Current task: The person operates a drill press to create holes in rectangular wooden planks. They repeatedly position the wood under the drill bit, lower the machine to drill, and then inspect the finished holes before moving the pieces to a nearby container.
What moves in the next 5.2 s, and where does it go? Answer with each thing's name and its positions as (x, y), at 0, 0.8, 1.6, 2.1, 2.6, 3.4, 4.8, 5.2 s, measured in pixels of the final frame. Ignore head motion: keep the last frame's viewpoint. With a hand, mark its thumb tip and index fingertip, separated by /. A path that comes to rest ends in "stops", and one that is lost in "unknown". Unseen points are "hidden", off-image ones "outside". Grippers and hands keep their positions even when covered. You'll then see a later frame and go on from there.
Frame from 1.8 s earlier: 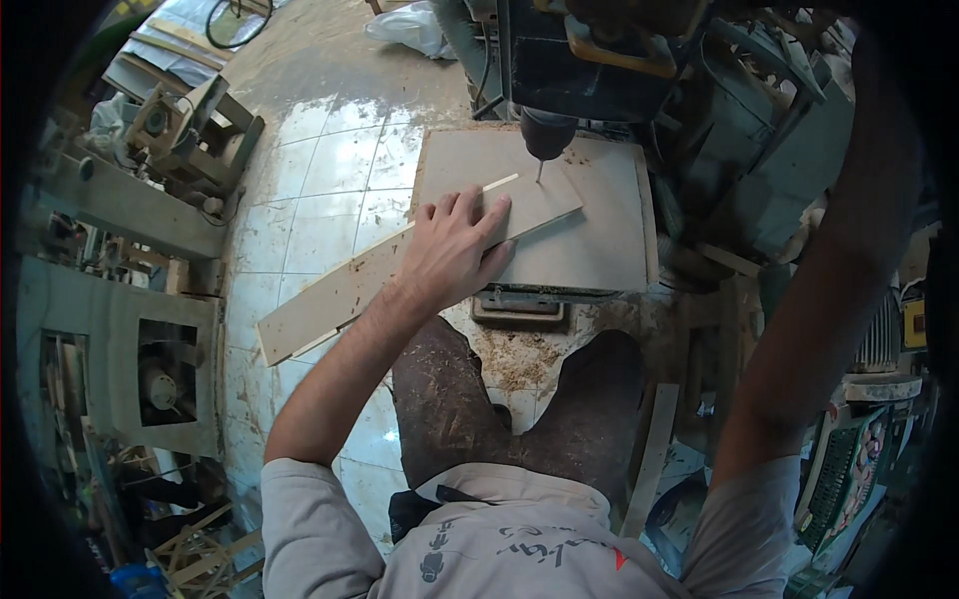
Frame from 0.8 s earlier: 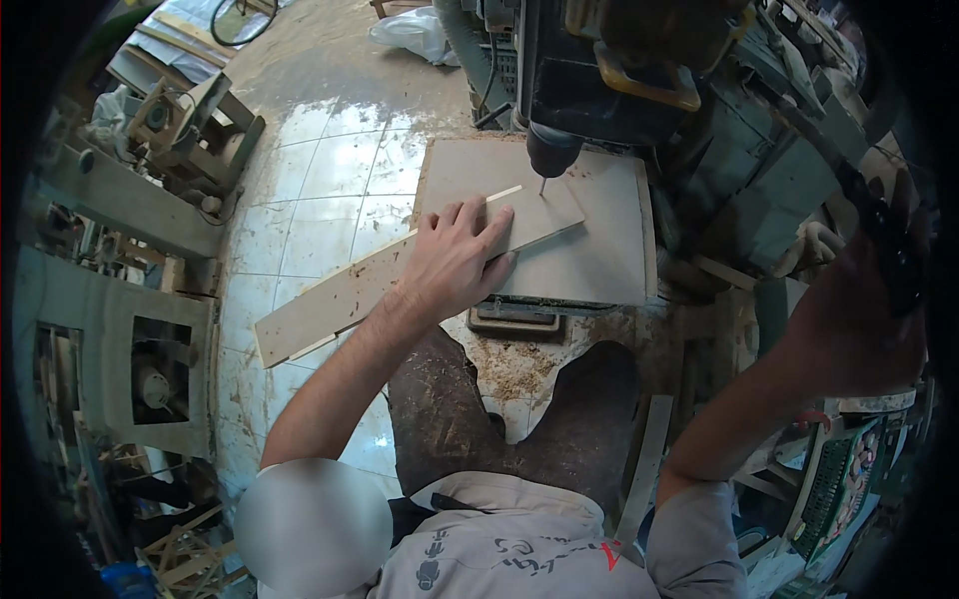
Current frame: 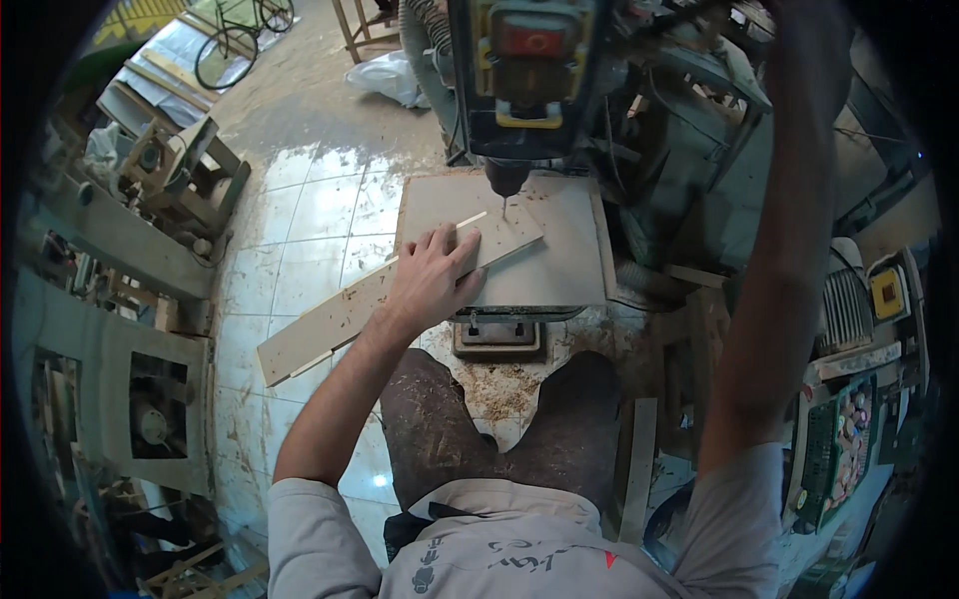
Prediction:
wooden drilling jig with raised edges: (397, 297) (519, 371) (393, 380) (435, 393) (401, 384) (392, 407) (354, 390) (330, 427)
rectangular wooden plank: hidden (514, 301) (740, 497) (687, 516) (635, 475) (632, 462) (647, 485) (647, 485)
left hand: (478, 275)/(473, 234) (512, 380)/(522, 323) (341, 376)/(377, 275) (389, 380)/(420, 282) (345, 366)/(377, 281) (336, 395)/(352, 286) (248, 359)/(272, 273) (226, 413)/(241, 310)

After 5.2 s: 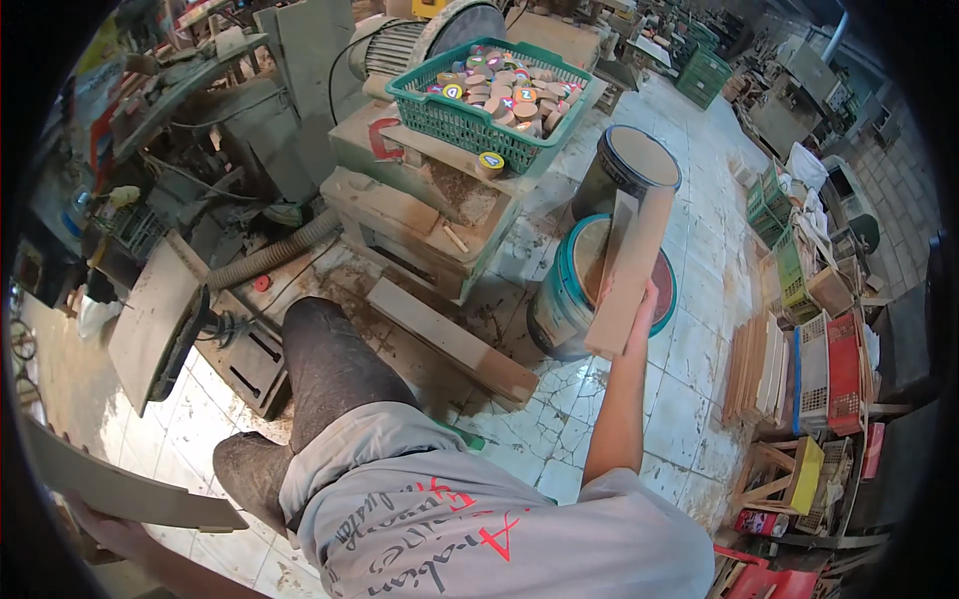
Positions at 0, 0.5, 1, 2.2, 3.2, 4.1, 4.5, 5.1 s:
wooden drilling jig with raised edges: (123, 494) (124, 493) (120, 492) (103, 422) (141, 413) (144, 425) stops
rectangular wooden plank: (632, 273) (623, 268) (619, 260) (323, 187) (626, 262) (652, 273) stops
right hand: (647, 276)/(616, 272) (639, 279)/(609, 261) (632, 278)/(602, 259) (388, 253)/(345, 247) (624, 263)/(640, 254) (638, 284)/(647, 286) stops

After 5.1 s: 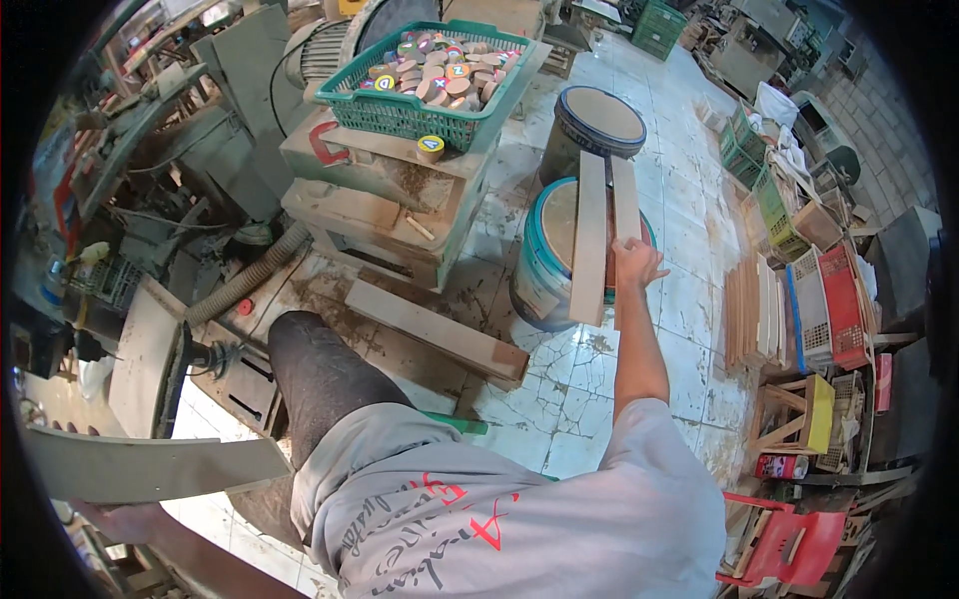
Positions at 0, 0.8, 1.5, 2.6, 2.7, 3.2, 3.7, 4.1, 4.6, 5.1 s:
wooden drilling jig with raised edges: (145, 472) (141, 473) (123, 445) (127, 433) (129, 431) (138, 429) (129, 430) (137, 446) (135, 457) (188, 421)
rectangular wooden plank: (628, 232) (613, 169) (146, 343) (120, 398) (121, 399) (125, 400) (111, 401) (117, 417) (120, 434) (174, 404)
right hand: (618, 242)/(628, 245) (635, 196)/(584, 165) (158, 373)/(140, 312) (161, 431)/(125, 387) (162, 433)/(124, 389) (165, 431)/(130, 391) (185, 440)/(149, 399) (199, 450)/(159, 412) (215, 459)/(172, 426) (222, 448)/(203, 446)

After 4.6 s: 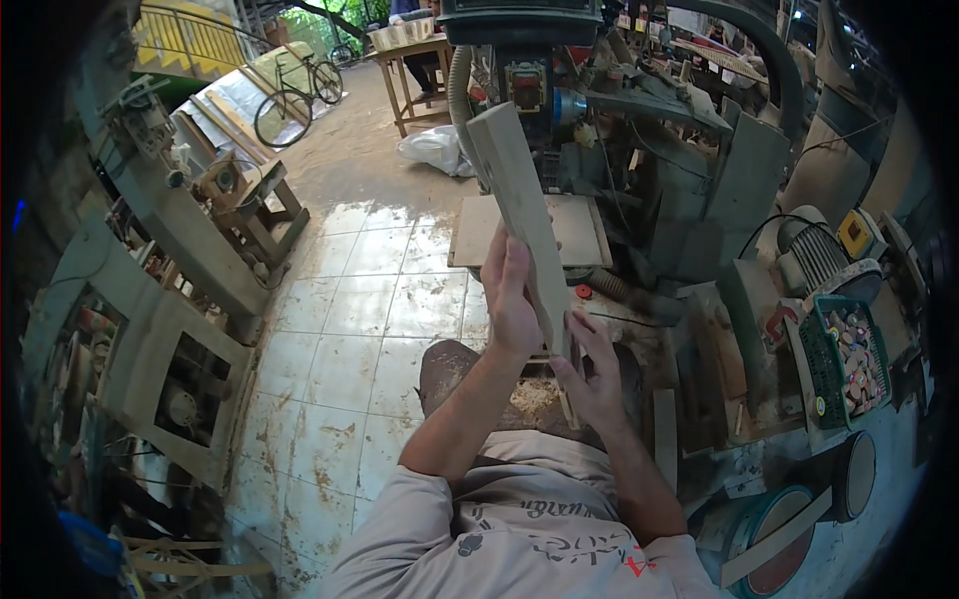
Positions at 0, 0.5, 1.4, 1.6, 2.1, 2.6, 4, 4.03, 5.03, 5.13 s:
wooden drilling jig with raised edges: (524, 285) (591, 339) (562, 415) (557, 410) (509, 386) (544, 370) (529, 365) (529, 365) (557, 355) (562, 367)
rectangular wooden plank: (539, 262) (600, 320) (584, 394) (584, 400) (523, 370) (561, 367) (554, 345) (554, 345) (534, 381) (538, 393)
left hand: (506, 241)/(527, 209) (574, 361)/(557, 288) (557, 418)/(574, 402) (527, 393)/(543, 373) (498, 384)/(512, 369) (544, 388)/(562, 366) (527, 364)/(535, 333) (528, 364)/(536, 333) (468, 331)/(449, 298) (463, 353)/(449, 314)
right hand: (549, 365)/(564, 315) (548, 363)/(542, 344) (552, 395)/(547, 359) (563, 396)/(549, 369) (664, 365)/(647, 350) (580, 365)/(565, 389) (555, 400)/(585, 345) (555, 400)/(585, 345) (628, 459)/(625, 448) (651, 458)/(648, 461)

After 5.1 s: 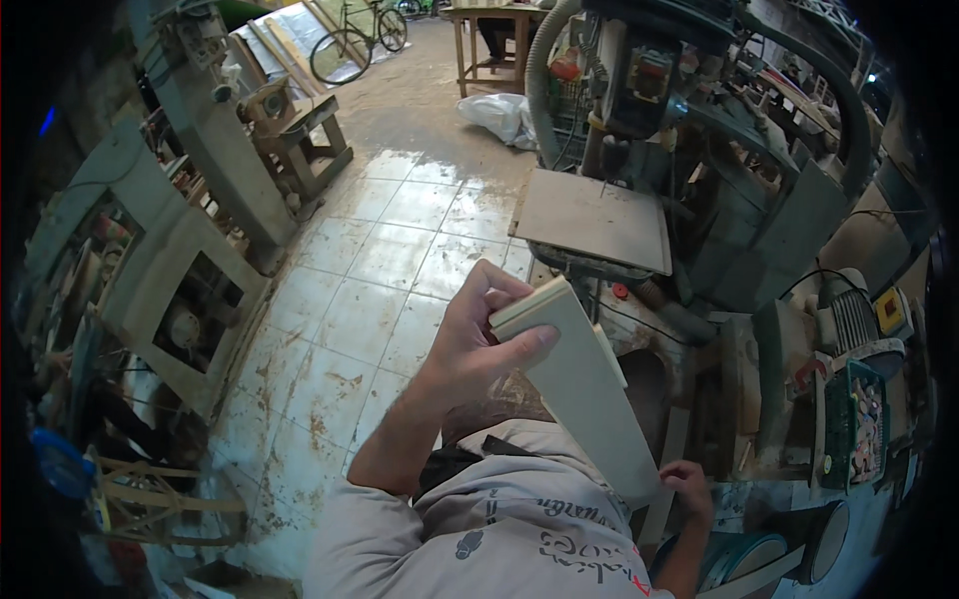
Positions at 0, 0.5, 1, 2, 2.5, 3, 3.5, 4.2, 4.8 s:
wooden drilling jig with raised edges: (614, 367) (616, 421) (620, 407) (635, 369) (588, 311) (553, 339) (522, 364) (490, 349) (483, 347)
rectangular wooden plank: (584, 389) (585, 441) (591, 434) (606, 397) (613, 299) (545, 341) (523, 342) (501, 349) (493, 346)
left hand: (541, 336)/(532, 289) (558, 425)/(547, 374) (572, 405)/(550, 366) (590, 343)/(581, 322) (617, 299)/(607, 268) (476, 266)/(488, 264) (479, 277)/(497, 277) (487, 257)/(501, 274) (479, 257)/(492, 268)
right hand: (665, 475)/(659, 477) (706, 470)/(672, 491) (703, 464)/(669, 482) (650, 457)/(645, 468) (641, 377)/(632, 394) (598, 457)/(602, 355) (560, 456)/(572, 373) (514, 496)/(502, 443) (521, 499)/(505, 451)

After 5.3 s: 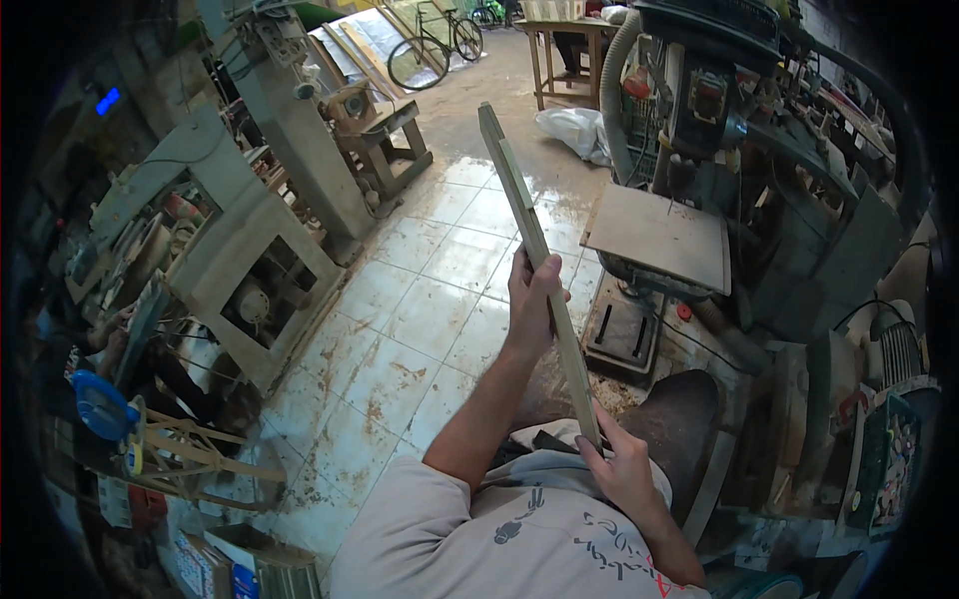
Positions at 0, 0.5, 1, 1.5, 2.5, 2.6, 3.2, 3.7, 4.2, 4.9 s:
wooden drilling jig with raised edges: (559, 292) (582, 262) (628, 268) (662, 257) (716, 330) (712, 335) (699, 355) (701, 347) (696, 314) (559, 254)
rectangular wooden plank: (550, 292) (563, 261) (605, 264) (693, 263) (717, 323) (713, 328) (699, 346) (701, 340) (694, 308) (559, 246)
left hand: (550, 256)/(541, 235) (604, 304)/(563, 246) (636, 348)/(597, 268) (638, 338)/(639, 313) (582, 367)/(590, 344) (576, 368)/(591, 342) (596, 375)/(605, 342) (575, 360)/(583, 340) (633, 334)/(667, 303) (523, 266)/(545, 250)
right hand: (581, 444)/(596, 399) (627, 364)/(657, 301) (615, 219)/(633, 215) (780, 209)/(749, 189) (839, 300)/(806, 301) (833, 307)/(809, 310) (822, 321)/(808, 329) (823, 336)/(802, 336) (757, 301)/(727, 298) (690, 253)/(703, 252)

